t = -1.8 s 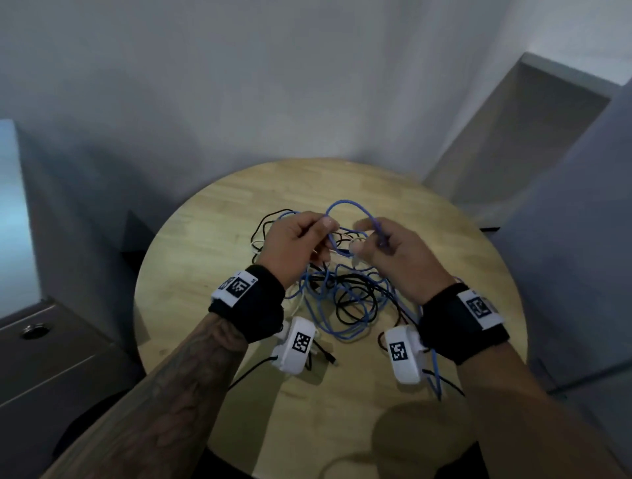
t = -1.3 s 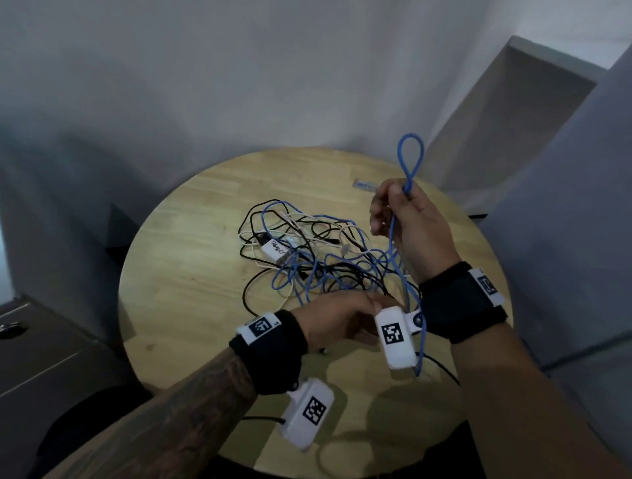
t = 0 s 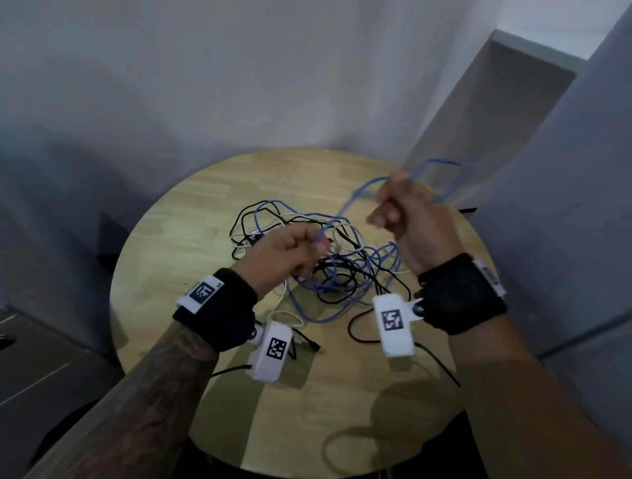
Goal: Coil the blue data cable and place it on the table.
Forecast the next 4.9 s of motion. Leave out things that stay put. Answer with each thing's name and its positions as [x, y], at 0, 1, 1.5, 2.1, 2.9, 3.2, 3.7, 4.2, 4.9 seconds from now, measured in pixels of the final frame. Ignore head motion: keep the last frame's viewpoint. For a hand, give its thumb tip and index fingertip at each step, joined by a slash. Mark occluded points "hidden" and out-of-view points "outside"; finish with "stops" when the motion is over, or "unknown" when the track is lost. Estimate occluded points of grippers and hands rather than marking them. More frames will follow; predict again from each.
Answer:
blue data cable: [390, 188] [432, 166] [365, 207] [364, 213] [406, 203] [418, 203] [390, 213] [428, 210] [375, 243]
tangle of black, white and blue cables: [311, 252] [302, 250] [289, 249] [279, 244] [277, 244] [280, 239] [278, 239] [317, 250] [304, 235]
left hand: [321, 245]/[325, 245] [342, 262]/[348, 267] [343, 248]/[346, 246] [339, 243]/[350, 239] [359, 254]/[340, 236] [340, 256]/[339, 254] [342, 247]/[336, 248] [321, 246]/[310, 253] [322, 288]/[318, 285]
right hand: [389, 180]/[378, 198] [423, 166]/[410, 183] [347, 219]/[355, 235] [339, 225]/[342, 221] [390, 181]/[392, 189] [387, 181]/[393, 192] [345, 226]/[352, 242] [386, 197]/[394, 223] [346, 258]/[366, 271]

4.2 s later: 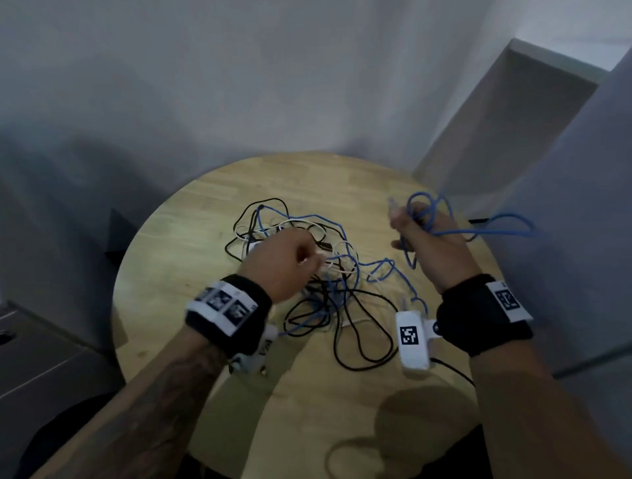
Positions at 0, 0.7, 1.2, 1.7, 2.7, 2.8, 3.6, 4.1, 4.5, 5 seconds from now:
blue data cable: [434, 222] [379, 253] [368, 257] [330, 259] [287, 282] [299, 259] [286, 267] [321, 272] [277, 248] [312, 266]
tangle of black, white and blue cables: [316, 262] [295, 249] stops
left hand: [323, 254]/[313, 261] [324, 297]/[320, 292] [310, 273]/[317, 276] [276, 248]/[283, 256] [276, 234]/[288, 230] [288, 246]/[301, 244] [271, 234]/[282, 226] [318, 268]/[335, 278] [255, 219]/[266, 213] [312, 256]/[328, 265]
right hand: [392, 207]/[399, 233] [349, 268]/[369, 282] [340, 257]/[348, 264] [359, 231]/[392, 191] [287, 308]/[301, 322] [305, 271]/[307, 287] [295, 304]/[296, 317] [337, 247]/[335, 252] [303, 288]/[290, 285] [326, 245]/[321, 256]

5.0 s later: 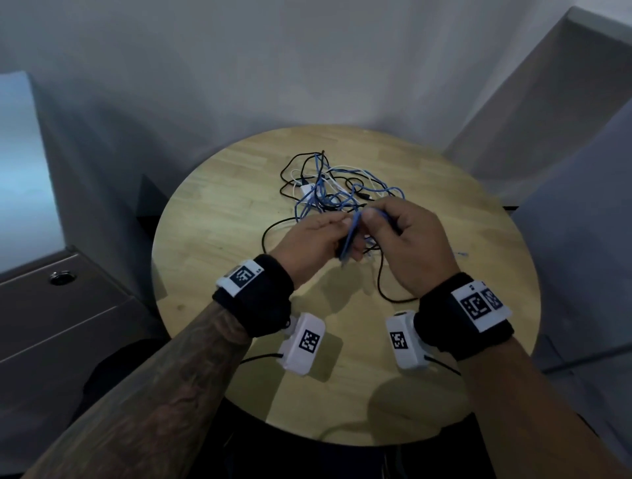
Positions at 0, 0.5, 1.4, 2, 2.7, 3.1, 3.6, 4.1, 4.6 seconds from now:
blue data cable: [351, 232] [331, 217] [333, 220] [350, 241] [360, 231] [343, 229] [349, 240] [355, 239] [358, 249]
left hand: [350, 223]/[365, 233] [316, 192]/[334, 187] [325, 197]/[344, 196] [348, 221]/[357, 245] [350, 215]/[365, 230] [328, 207]/[330, 212] [340, 217]/[345, 221] [346, 222]/[344, 222] [357, 225]/[356, 234]
right hand: [367, 211]/[361, 222] [342, 244]/[338, 258] [349, 234]/[334, 231] [357, 227]/[353, 238] [372, 225]/[365, 225] [370, 229]/[363, 232] [369, 228]/[366, 224] [351, 223]/[363, 218] [371, 219]/[368, 217]

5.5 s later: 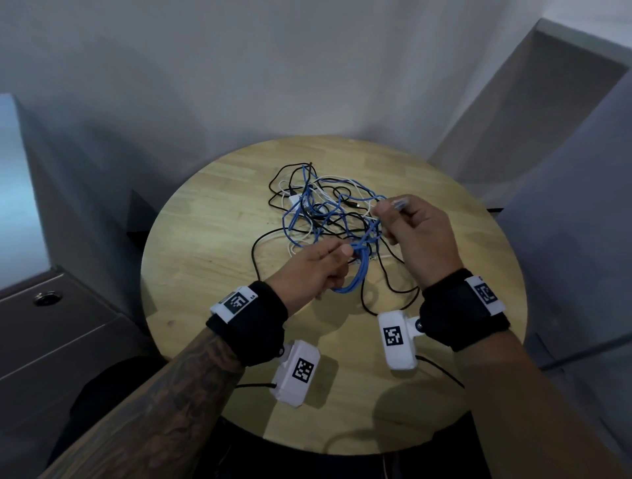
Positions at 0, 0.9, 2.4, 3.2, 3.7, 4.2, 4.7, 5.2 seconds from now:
blue data cable: [355, 263] [339, 250] [217, 258] stops
blue data cable: [321, 217] [321, 217] [321, 217] [317, 207] [333, 197] [383, 183] [396, 177] [380, 194]
tangle of black, white and blue cables: [329, 208] [329, 208] [329, 208] [336, 209] [335, 198] [308, 194] [327, 199] [319, 199]
left hand: [347, 246]/[351, 260] [328, 233]/[341, 225] [205, 244]/[201, 253] [297, 185]/[302, 196] [336, 186]/[344, 195] [358, 233]/[365, 202] [382, 251]/[377, 217] [363, 223]/[356, 205]
right hand: [382, 202]/[377, 216] [339, 245]/[338, 254] [353, 245]/[343, 241] [384, 244]/[387, 253] [333, 255]/[337, 230] [394, 182]/[390, 187] [422, 173]/[422, 187] [374, 206]/[378, 201]

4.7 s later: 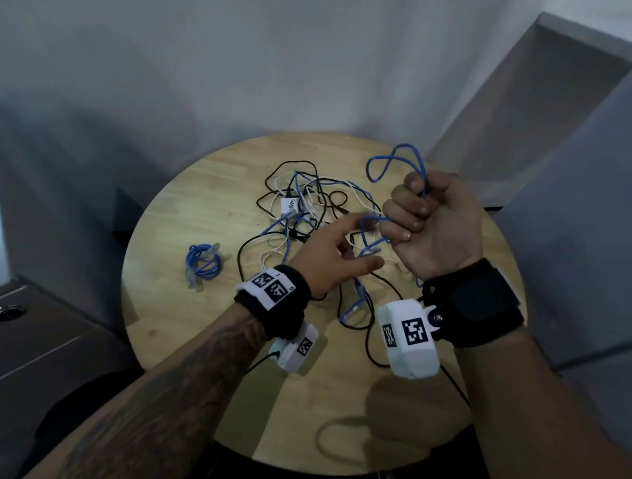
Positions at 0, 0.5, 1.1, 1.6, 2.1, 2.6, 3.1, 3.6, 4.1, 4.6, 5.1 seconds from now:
blue data cable: [395, 183] [377, 199] [390, 219] [434, 188] [406, 184] [367, 226] [433, 187] [409, 211] [469, 184] [366, 232] [361, 270]
tangle of black, white and blue cables: [316, 212] [308, 214] [322, 216] [321, 221] [322, 226] [328, 242] [339, 245] [339, 250] [348, 230] [324, 254] [324, 254]
left hand: [379, 257]/[373, 221] [358, 228]/[351, 209] [353, 230]/[358, 229] [344, 240]/[352, 237] [347, 247]/[355, 238] [340, 221]/[349, 216] [335, 225]/[325, 215] [344, 254]/[313, 253] [359, 261]/[341, 252] [330, 226]/[341, 221] [274, 233]/[279, 243]
right hand: [422, 175]/[423, 191] [370, 210]/[374, 204] [371, 213]/[366, 212] [426, 159]/[426, 175] [383, 179]/[380, 182] [349, 237]/[361, 251] [421, 175]/[418, 191] [385, 200]/[386, 211] [445, 160]/[447, 173] [352, 215]/[342, 221] [355, 279]/[367, 222]

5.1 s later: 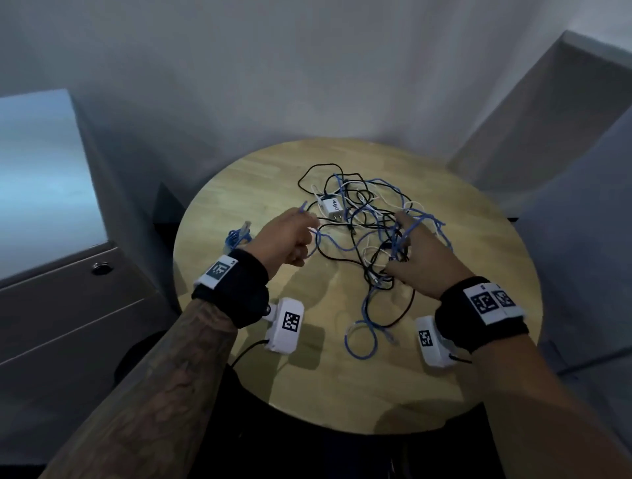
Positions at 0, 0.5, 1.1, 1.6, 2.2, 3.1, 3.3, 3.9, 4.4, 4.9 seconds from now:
blue data cable: [390, 247] [360, 228] [328, 233] [359, 235] [318, 224] [304, 214] [337, 219] [317, 218] [350, 234] [319, 204]
left hand: [313, 217]/[316, 227] [344, 226]/[356, 238] [318, 205]/[330, 199] [356, 230]/[361, 245] [312, 203]/[321, 201] [296, 194]/[303, 189] [334, 216]/[344, 216] [304, 187]/[314, 184] [350, 217]/[356, 240] [300, 183]/[311, 185]
right hand: [381, 263]/[393, 214] [361, 232]/[352, 224] [326, 273]/[321, 273] [368, 228]/[366, 224] [331, 258]/[337, 273] [332, 274]/[334, 286] [344, 241]/[345, 253] [334, 264]/[328, 271] [371, 221]/[365, 217] [350, 249]/[353, 262]

